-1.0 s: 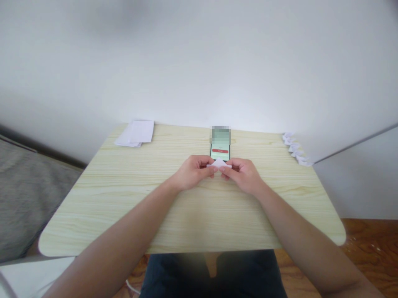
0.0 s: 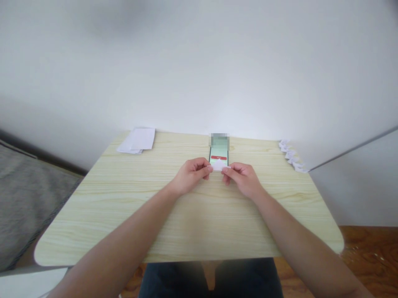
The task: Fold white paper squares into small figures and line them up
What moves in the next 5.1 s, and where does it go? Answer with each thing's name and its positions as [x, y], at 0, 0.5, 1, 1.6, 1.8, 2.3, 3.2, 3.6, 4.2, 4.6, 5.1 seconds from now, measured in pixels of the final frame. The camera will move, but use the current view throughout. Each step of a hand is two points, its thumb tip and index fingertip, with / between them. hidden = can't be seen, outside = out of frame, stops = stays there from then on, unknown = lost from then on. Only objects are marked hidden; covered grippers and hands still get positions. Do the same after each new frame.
folded white paper: [218, 166] [218, 166] [218, 164] [218, 165] [218, 166] [221, 170] [220, 171] [219, 173] stops
left hand: [213, 168]/[210, 174] [212, 167]/[208, 173] [212, 166]/[207, 173] [211, 167]/[206, 171] [211, 166]/[206, 171] [215, 173]/[211, 178] [216, 174]/[216, 168] [216, 172]/[217, 169] [217, 175]/[219, 172] stops
right hand: [223, 169]/[225, 179] [225, 167]/[227, 177] [226, 167]/[228, 176] [225, 168]/[229, 176] [226, 168]/[229, 176] [223, 172]/[223, 176] [222, 175]/[225, 168] [222, 176]/[223, 165] stops

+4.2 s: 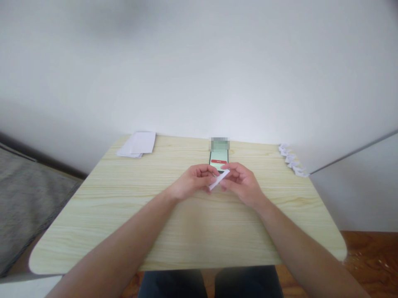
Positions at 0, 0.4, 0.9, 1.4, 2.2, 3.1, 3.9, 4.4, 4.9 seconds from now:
right hand: [222, 183]/[222, 169] [222, 183]/[222, 170] [223, 184]/[222, 170] [223, 183]/[222, 171] [224, 175]/[222, 171] [222, 178]/[222, 172] [223, 178]/[222, 183] [220, 182]/[223, 185] [223, 177]/[223, 181]

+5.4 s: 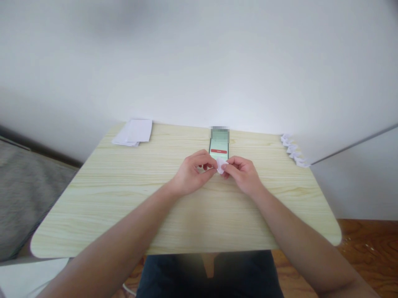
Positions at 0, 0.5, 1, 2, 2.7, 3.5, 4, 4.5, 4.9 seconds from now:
right hand: [222, 166]/[224, 170] [221, 171]/[224, 168] [222, 173]/[221, 162] [225, 168]/[227, 167] [220, 169]/[222, 163] [223, 167]/[224, 171] [221, 169]/[222, 172] [220, 169]/[222, 172] [221, 167]/[222, 169]

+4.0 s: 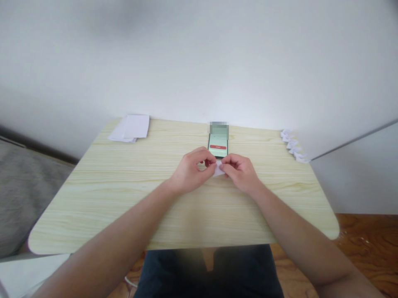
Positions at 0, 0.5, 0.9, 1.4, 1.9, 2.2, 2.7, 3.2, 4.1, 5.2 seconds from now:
folded white paper: [219, 168] [219, 170] [218, 166] [217, 166] [217, 166] [216, 166] [216, 163] [216, 163] [217, 161] [218, 159]
left hand: [214, 166]/[216, 167] [215, 167]/[217, 169] [216, 163]/[216, 165] [216, 164]/[216, 166] [215, 165]/[214, 167] [214, 164]/[213, 165] [214, 162]/[212, 163] [214, 163]/[212, 165] [213, 158]/[211, 159] [216, 161]/[215, 159]

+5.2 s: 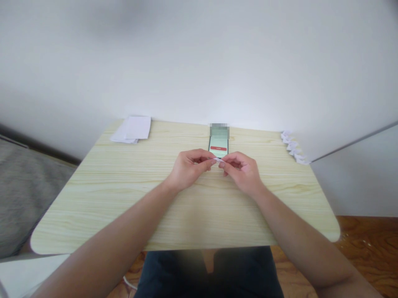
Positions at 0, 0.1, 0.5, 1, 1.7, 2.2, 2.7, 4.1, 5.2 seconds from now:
folded white paper: [218, 161] [218, 161] [217, 160] [218, 172] stops
left hand: [217, 162]/[216, 160] [217, 162]/[217, 160] [215, 163]/[216, 157] [213, 174]/[217, 172] [214, 176]/[216, 174] [215, 172]/[214, 176] [213, 169]/[212, 171] [215, 168]/[210, 171] [210, 171]/[216, 167]
right hand: [220, 164]/[222, 163] [220, 166]/[221, 162] [221, 165]/[222, 161] [221, 176]/[220, 172] [224, 175]/[220, 176] [225, 173]/[223, 174] [223, 170]/[224, 172] [223, 170]/[224, 169] [225, 170]/[224, 168]

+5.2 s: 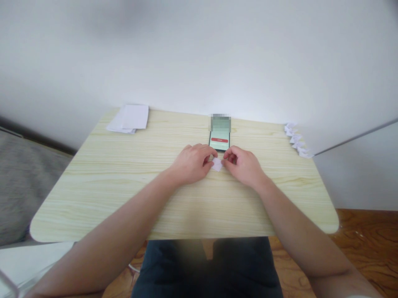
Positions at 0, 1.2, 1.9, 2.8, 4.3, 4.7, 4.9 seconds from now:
folded white paper: [217, 165] [221, 153] [220, 152] [219, 155] [218, 152] [219, 152] [220, 149]
left hand: [211, 162]/[216, 159] [218, 154]/[216, 154] [219, 154]/[214, 154] [217, 156]/[215, 154] [215, 153]/[215, 151] stops
right hand: [225, 162]/[225, 160] [221, 161]/[223, 156] [225, 154]/[225, 154] [221, 157]/[227, 159] [222, 155]/[221, 158] stops

